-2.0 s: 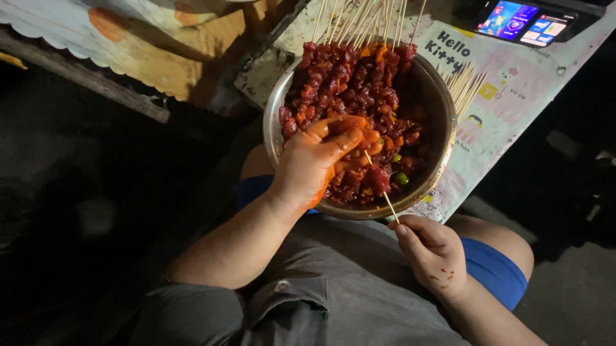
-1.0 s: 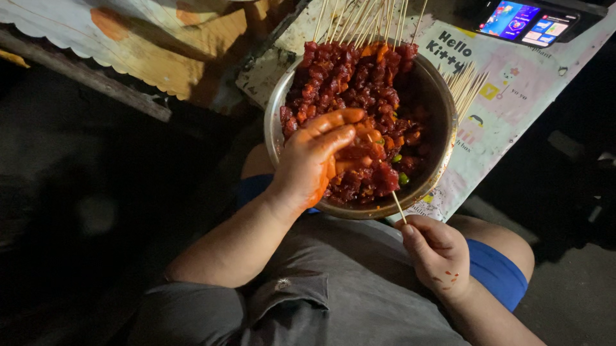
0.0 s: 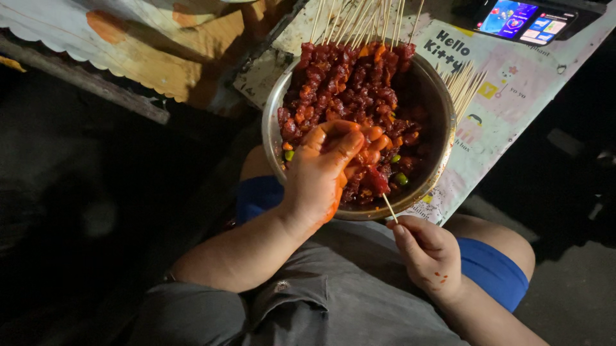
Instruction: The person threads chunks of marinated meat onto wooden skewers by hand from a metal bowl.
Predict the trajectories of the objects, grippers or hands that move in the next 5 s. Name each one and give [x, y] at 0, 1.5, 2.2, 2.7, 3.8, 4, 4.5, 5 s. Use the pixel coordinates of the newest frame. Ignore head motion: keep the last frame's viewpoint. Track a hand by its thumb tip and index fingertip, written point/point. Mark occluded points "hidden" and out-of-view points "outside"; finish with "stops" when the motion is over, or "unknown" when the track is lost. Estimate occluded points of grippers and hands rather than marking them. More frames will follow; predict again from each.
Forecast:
wooden skewer with meat: [379, 184] [393, 175] [385, 178] [390, 175] [342, 143] [344, 144] [350, 147] [367, 159]
marinated meat chunk: [364, 154] [395, 175] [385, 177] [391, 174] [333, 130] [334, 130] [340, 134] [366, 153]
left hand: [353, 136]/[356, 129] [402, 195]/[406, 173] [392, 177]/[400, 176] [402, 198]/[405, 175] [350, 147]/[349, 130] [350, 148]/[349, 131] [354, 151]/[353, 131] [379, 177]/[380, 151]
right hand: [398, 231]/[391, 225] [401, 221]/[397, 216] [398, 225]/[392, 222] [404, 222]/[398, 220] [493, 90]/[518, 45] [493, 90]/[522, 44] [457, 154]/[452, 131] [395, 222]/[387, 204]

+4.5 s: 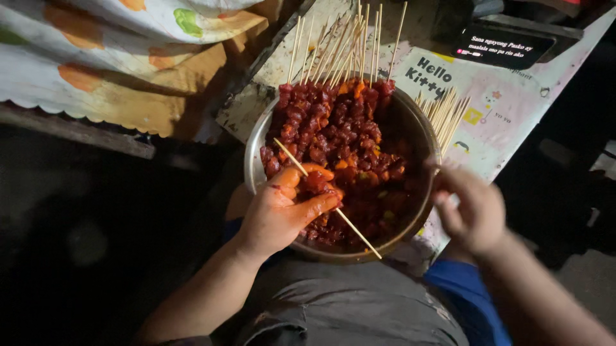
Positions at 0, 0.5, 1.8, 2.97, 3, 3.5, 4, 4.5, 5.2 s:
wooden skewer with meat: [325, 195] [343, 206] [394, 216] [358, 226] [359, 226] [364, 226] [365, 231] [364, 228] [393, 212]
marinated meat chunk: [315, 183] [340, 205] [394, 213] [359, 225] [359, 225] [364, 224] [365, 228] hidden hidden
marinated meat chunk: hidden hidden hidden [315, 187] [317, 188] [332, 201] [335, 213] [355, 223] [388, 196]
left hand: [330, 199]/[329, 178] [354, 230]/[354, 202] [337, 223]/[332, 216] [310, 176]/[321, 169] [312, 178]/[322, 171] [318, 188]/[333, 188] [339, 211]/[347, 210] [353, 228]/[358, 205] [309, 218]/[310, 204]
right hand: [437, 194]/[431, 168] [377, 268]/[369, 247] [408, 272]/[398, 269] [381, 276]/[377, 271] [381, 276]/[377, 271] [385, 274]/[379, 271] [385, 275]/[379, 273] [389, 276]/[382, 273] [408, 272]/[400, 267]

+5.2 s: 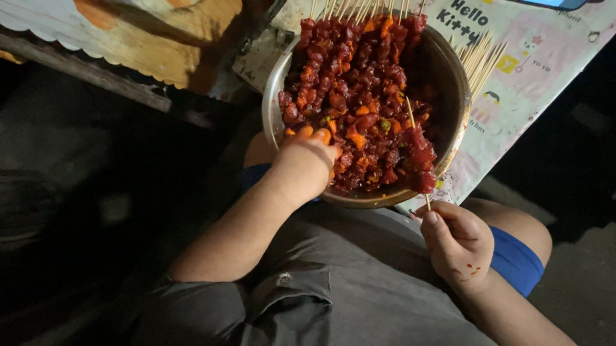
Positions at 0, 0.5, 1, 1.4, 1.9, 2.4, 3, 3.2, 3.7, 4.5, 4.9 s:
wooden skewer with meat: [420, 157] [427, 153] [434, 152] [388, 166] [390, 166] [392, 165] [393, 167] stops
marinated meat chunk: [416, 140] [425, 138] [432, 137] [381, 153] [386, 154] [387, 152] hidden hidden hidden hidden hidden
marinated meat chunk: hidden hidden [359, 103] [356, 102] [351, 96] [370, 113] [373, 127] [377, 134] [373, 136] [381, 141] [379, 136]
left hand: [330, 165]/[331, 151] [356, 135]/[350, 115] [367, 114]/[367, 103] [339, 86]/[359, 80] [361, 107]/[365, 83] [361, 111]/[377, 96] [363, 112]/[380, 107] [372, 123]/[390, 120] [372, 125]/[386, 122] [381, 139]/[394, 140] [377, 135]/[385, 132]
right hand: [432, 217]/[423, 214] [437, 215]/[428, 211] [442, 216]/[432, 212] [411, 220]/[403, 218] [411, 221]/[403, 216] [413, 220]/[404, 216] [413, 218]/[406, 213] [412, 219]/[406, 214] [408, 222]/[401, 220] stops

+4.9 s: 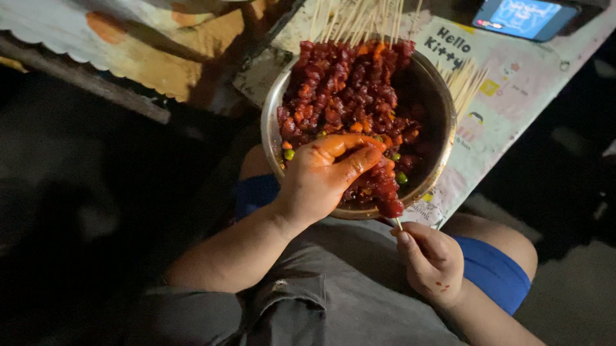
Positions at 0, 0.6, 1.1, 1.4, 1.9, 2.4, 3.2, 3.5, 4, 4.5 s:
wooden skewer with meat: [385, 185] [389, 168] [385, 166] [382, 168] [381, 166] [387, 165] [303, 79] [298, 74] [311, 72] [311, 72]
marinated meat chunk: [375, 152] [381, 139] [376, 135] [368, 135] [370, 136] [375, 131] hidden hidden hidden hidden
left hand: [374, 151]/[381, 149] [400, 198]/[405, 174] [399, 198]/[406, 174] [376, 157]/[383, 147] [389, 176]/[393, 153] [403, 194]/[404, 140] [310, 89]/[300, 91] [294, 83]/[281, 76] [314, 95]/[298, 73] [335, 151]/[332, 143]
right hand: [403, 235]/[396, 232] [404, 228]/[394, 222] [400, 231]/[395, 226] [401, 231]/[393, 226] [399, 230]/[395, 225] [404, 227]/[396, 221] [437, 235]/[405, 228] [441, 234]/[412, 230] [488, 157]/[487, 161] [451, 132]/[455, 136]

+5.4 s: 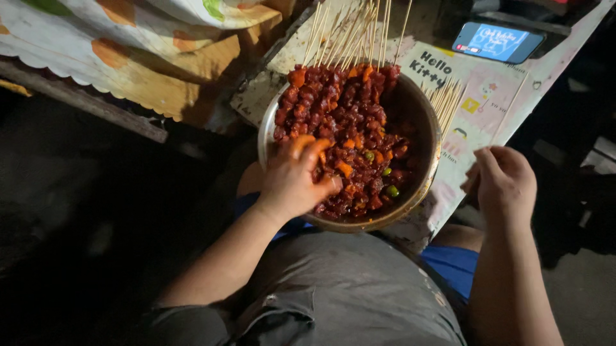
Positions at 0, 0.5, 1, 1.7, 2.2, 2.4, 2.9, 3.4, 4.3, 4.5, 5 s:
bare wooden skewer: [508, 111] [502, 129] [520, 124] [445, 155] [403, 173] [408, 166] [412, 170] [419, 164] [399, 171] stops
left hand: [337, 181]/[329, 136] [349, 173]/[355, 134] [376, 193]/[409, 149] [349, 190]/[356, 170] [323, 165]/[324, 163] [323, 145]/[318, 147] [359, 146]/[355, 145] [351, 138]/[350, 134] [339, 129]/[345, 114] [333, 133]/[344, 119] [349, 141]/[342, 130]
right hand: [481, 149]/[475, 152] [492, 181]/[485, 171] [500, 189]/[490, 179] [463, 215]/[453, 207] [422, 224]/[410, 228] [420, 215]/[412, 215] [425, 219]/[413, 219] [429, 216]/[417, 216] [414, 222]/[402, 221] [417, 221]/[405, 220] [411, 222]/[402, 217]

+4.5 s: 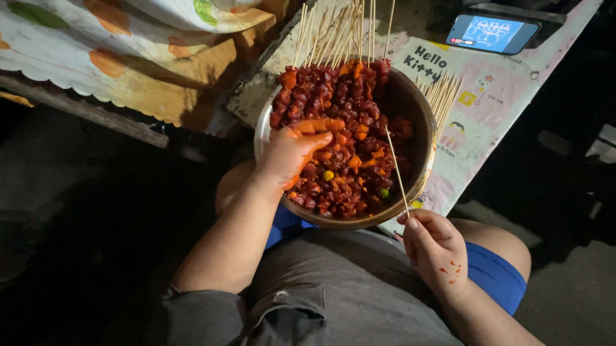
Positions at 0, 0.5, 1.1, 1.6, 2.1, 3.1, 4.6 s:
bare wooden skewer: [398, 173] [395, 175] [375, 184] [370, 186] [368, 189] [375, 189] [376, 182]
marinated meat chunk: hidden [336, 143] [346, 143] [342, 148] [348, 158] [352, 159] [362, 152]
left hand: [328, 137]/[338, 123] [343, 144]/[336, 134] [337, 132]/[342, 125] [339, 136]/[347, 128] [349, 149]/[358, 145] [334, 135]/[350, 139] [347, 144]/[364, 136]
right hand: [413, 221]/[401, 220] [408, 222]/[399, 217] [395, 228]/[388, 225] [389, 228]/[386, 222] [386, 230]/[384, 226] [393, 230]/[386, 225] [391, 226]/[384, 222]

